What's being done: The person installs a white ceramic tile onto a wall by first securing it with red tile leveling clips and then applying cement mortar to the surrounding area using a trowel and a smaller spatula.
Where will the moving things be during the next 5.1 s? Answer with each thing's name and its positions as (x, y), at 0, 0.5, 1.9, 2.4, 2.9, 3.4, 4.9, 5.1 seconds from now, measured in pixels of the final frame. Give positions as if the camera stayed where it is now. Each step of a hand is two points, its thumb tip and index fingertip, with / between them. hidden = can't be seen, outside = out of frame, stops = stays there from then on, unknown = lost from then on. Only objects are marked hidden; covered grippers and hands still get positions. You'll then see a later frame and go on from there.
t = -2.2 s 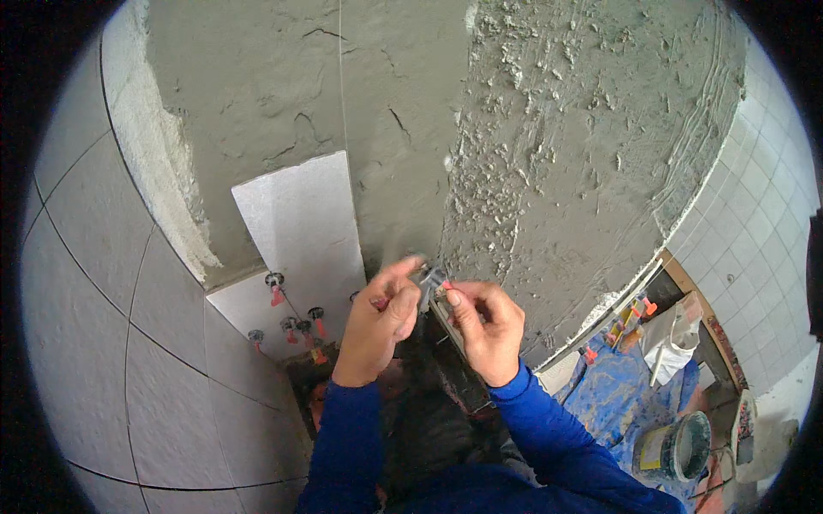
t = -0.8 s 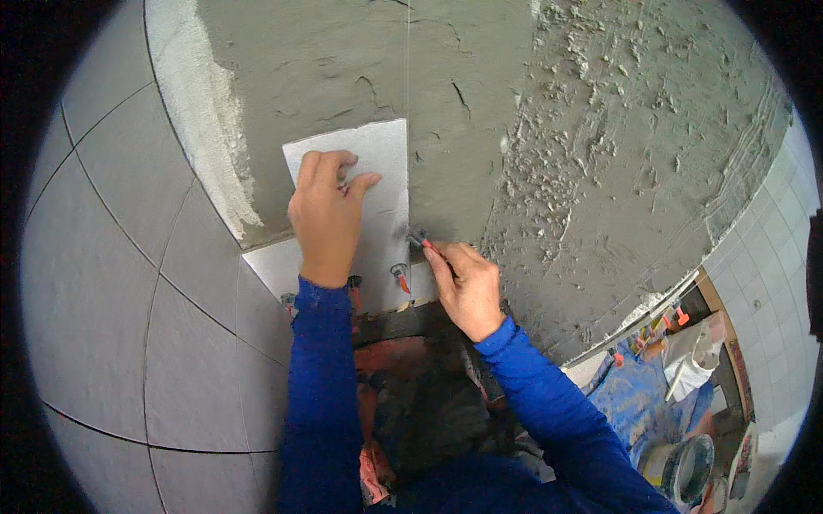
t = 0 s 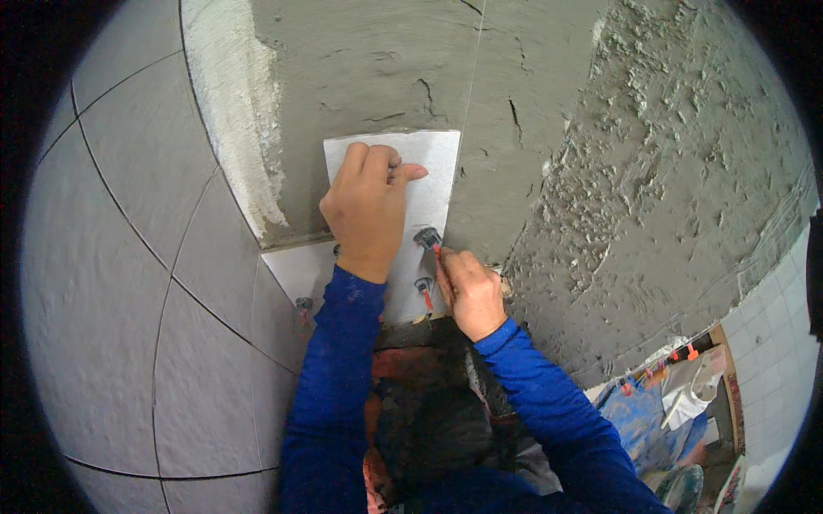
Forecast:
tile leveling clip with red handle and gray round cap: (391, 171) (392, 172) hidden hidden (411, 274) (407, 296) (376, 249) (375, 248)
left hand: (419, 169)/(392, 164) (419, 169)/(393, 164) (406, 252)/(411, 263) (403, 231)/(411, 237) (412, 227)/(425, 234) (402, 280)/(411, 277) (346, 182)/(321, 182) (347, 181)/(325, 177)
right hand: (444, 268)/(442, 253) (433, 268)/(432, 260) (418, 249)/(428, 258) (418, 250)/(426, 257) (420, 247)/(429, 253) (422, 280)/(434, 270) (390, 275)/(388, 264) (388, 274)/(386, 262)

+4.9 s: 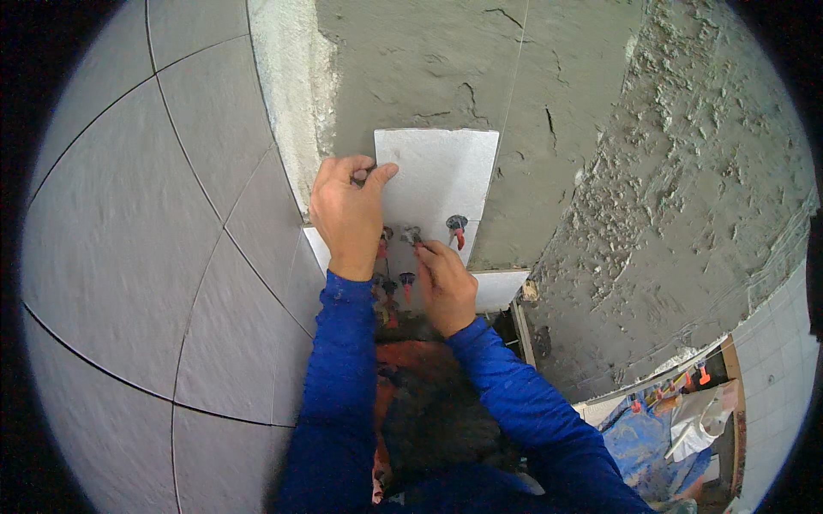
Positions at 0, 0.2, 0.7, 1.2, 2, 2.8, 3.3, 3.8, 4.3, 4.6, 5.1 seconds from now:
left hand: (391, 171)/(368, 168) (392, 170)/(372, 163) (392, 166)/(373, 160) (351, 206)/(342, 207) (402, 242)/(427, 232) (397, 230)/(419, 227) (405, 248)/(426, 234) (402, 242)/(420, 227) (402, 234)/(421, 220) (406, 246)/(426, 233) (403, 241)/(423, 226)
right hand: (423, 262)/(422, 251) (421, 261)/(420, 249) (417, 260)/(413, 244) (400, 244)/(411, 241) (405, 242)/(417, 248) (405, 239)/(422, 249) (406, 244)/(421, 246) (403, 242)/(420, 250) (403, 250)/(411, 252) (405, 244)/(417, 241) (408, 246)/(418, 249)

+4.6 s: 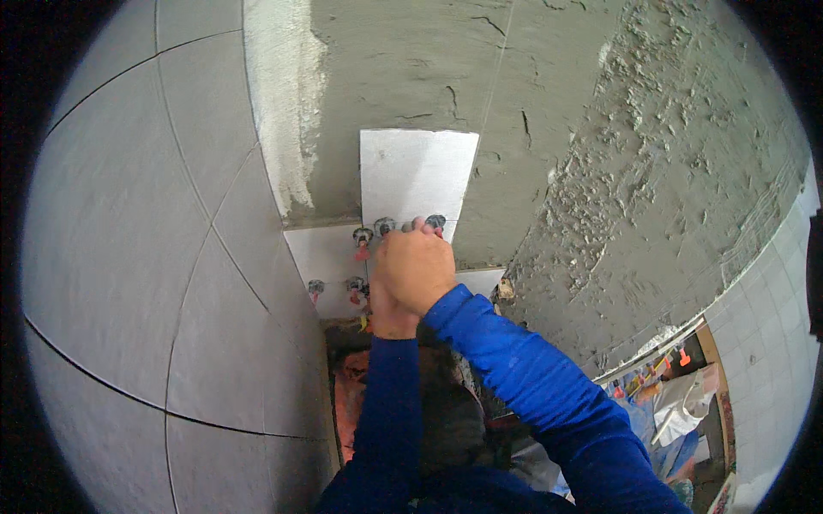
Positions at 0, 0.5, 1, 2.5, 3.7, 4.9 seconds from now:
left hand: (384, 248)/(404, 234) (381, 243)/(401, 228) (385, 235)/(404, 225) (419, 223)/(441, 227) (380, 264)/(383, 262) (388, 252)/(383, 246)
right hand: (385, 245)/(396, 242) (388, 247)/(397, 250) (382, 240)/(395, 249) (430, 245)/(436, 246) (395, 233)/(404, 246) (383, 221)/(379, 243)

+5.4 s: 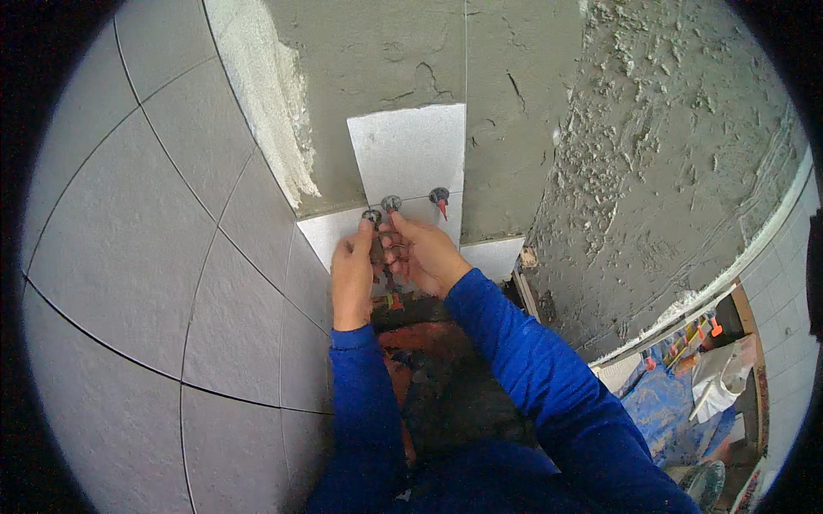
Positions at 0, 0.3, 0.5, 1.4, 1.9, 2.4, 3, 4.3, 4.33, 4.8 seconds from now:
left hand: (361, 221)/(375, 231) (373, 212)/(389, 218) (382, 203)/(397, 213) (398, 229)/(386, 236) (391, 213)/(388, 228) (384, 214)/(381, 228) (365, 207)/(358, 205) (383, 227)/(385, 235) (394, 237)/(403, 247) (422, 199)/(450, 193)
right hand: (398, 210)/(382, 229) (393, 210)/(385, 222) (389, 211)/(387, 223) (402, 201)/(395, 221) (395, 197)/(383, 216) (391, 199)/(385, 221) (457, 285)/(448, 294) (463, 240)/(465, 246) (462, 235)/(468, 241) (437, 209)/(451, 211)

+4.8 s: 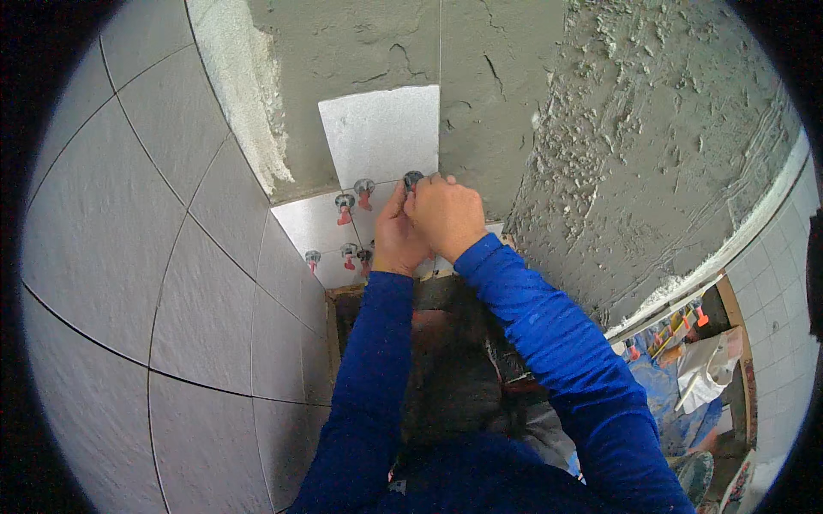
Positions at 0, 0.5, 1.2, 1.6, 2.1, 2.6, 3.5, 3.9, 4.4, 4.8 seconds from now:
left hand: (397, 183)/(426, 177) (407, 177)/(431, 175) (389, 199)/(415, 196) (358, 193)/(384, 181) (387, 210)/(379, 207) (366, 195)/(370, 214) (343, 212)/(345, 223) (338, 193)/(332, 187) (336, 180)/(328, 173) (331, 180)/(325, 178)
right hand: (412, 194)/(427, 196) (418, 198)/(424, 196) (410, 211)/(428, 217) (356, 199)/(381, 203) (373, 176)/(383, 196) (371, 185)/(365, 201) (381, 219)/(377, 236) (568, 334)/(562, 321) (558, 411)/(553, 412) (551, 433)/(545, 434)

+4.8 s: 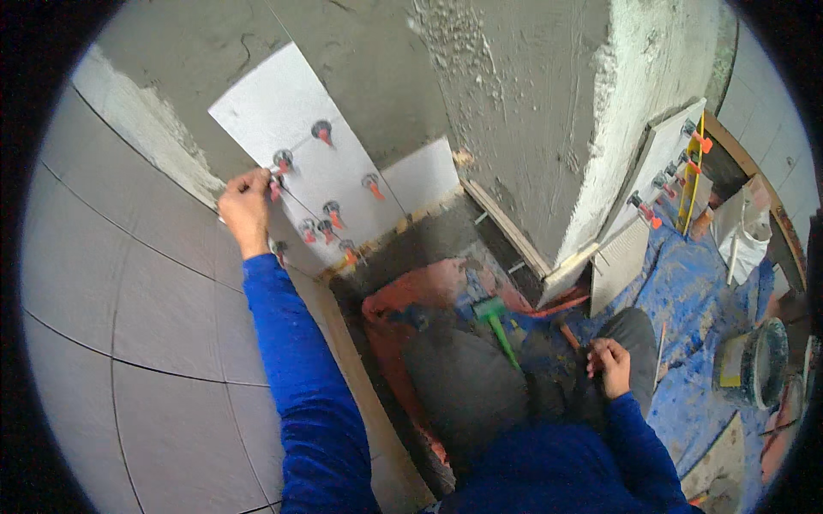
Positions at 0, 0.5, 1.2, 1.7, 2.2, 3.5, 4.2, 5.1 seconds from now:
left hand: (263, 172)/(259, 174) (245, 143)/(236, 136) (272, 57)/(254, 65) (274, 46)/(255, 59) (277, 64)/(257, 64) (326, 94)/(260, 66) (287, 24)/(275, 37) (467, 286)/(459, 290)
right hand: (600, 345)/(594, 348) (595, 336)/(589, 340) (587, 332)/(581, 334) (587, 335)/(580, 336) (589, 338)/(583, 338) (587, 330)/(581, 332) (588, 328)/(582, 330) (588, 336)/(583, 337)

